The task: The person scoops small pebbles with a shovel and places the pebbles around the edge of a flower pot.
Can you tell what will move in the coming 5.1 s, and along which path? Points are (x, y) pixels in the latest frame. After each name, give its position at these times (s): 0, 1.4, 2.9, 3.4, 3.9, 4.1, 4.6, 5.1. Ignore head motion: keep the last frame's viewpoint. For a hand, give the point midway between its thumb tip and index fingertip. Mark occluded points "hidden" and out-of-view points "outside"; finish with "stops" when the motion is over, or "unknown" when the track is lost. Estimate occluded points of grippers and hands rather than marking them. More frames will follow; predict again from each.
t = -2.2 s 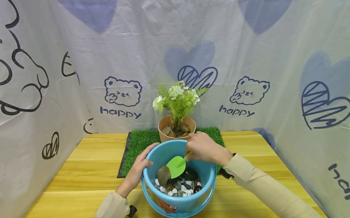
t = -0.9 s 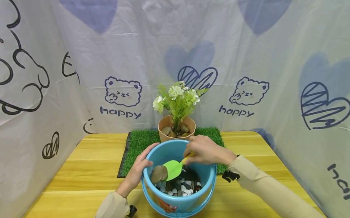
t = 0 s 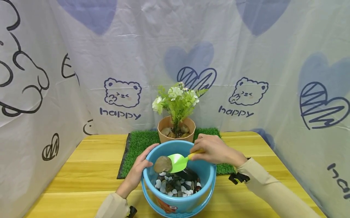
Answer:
green shovel with yellow handle: (184, 160) (195, 151) (196, 130) (193, 129) (195, 128) (196, 128) (194, 126) (193, 130)
large brown stone: (163, 164) (176, 154) (180, 130) (178, 131) (176, 132) (179, 135) stops
right hand: (188, 155) (198, 148) (200, 131) (194, 128) (200, 126) (201, 126) (199, 126) (197, 128)

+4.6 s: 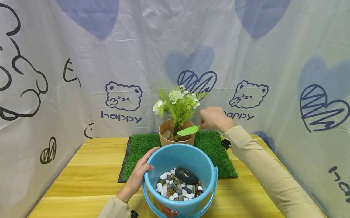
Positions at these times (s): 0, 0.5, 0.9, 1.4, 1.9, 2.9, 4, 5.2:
green shovel with yellow handle: (195, 128) (194, 133) (195, 134) (195, 134) (194, 133) (195, 135) (205, 143) (219, 157)
right hand: (200, 129) (197, 131) (198, 133) (198, 135) (201, 135) (199, 138) (208, 146) (218, 163)

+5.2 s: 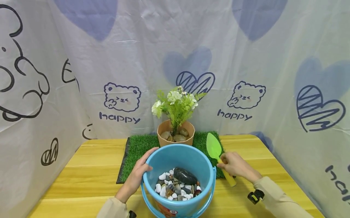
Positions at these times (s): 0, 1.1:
green shovel with yellow handle: (218, 157) (226, 177)
right hand: (216, 163) (225, 182)

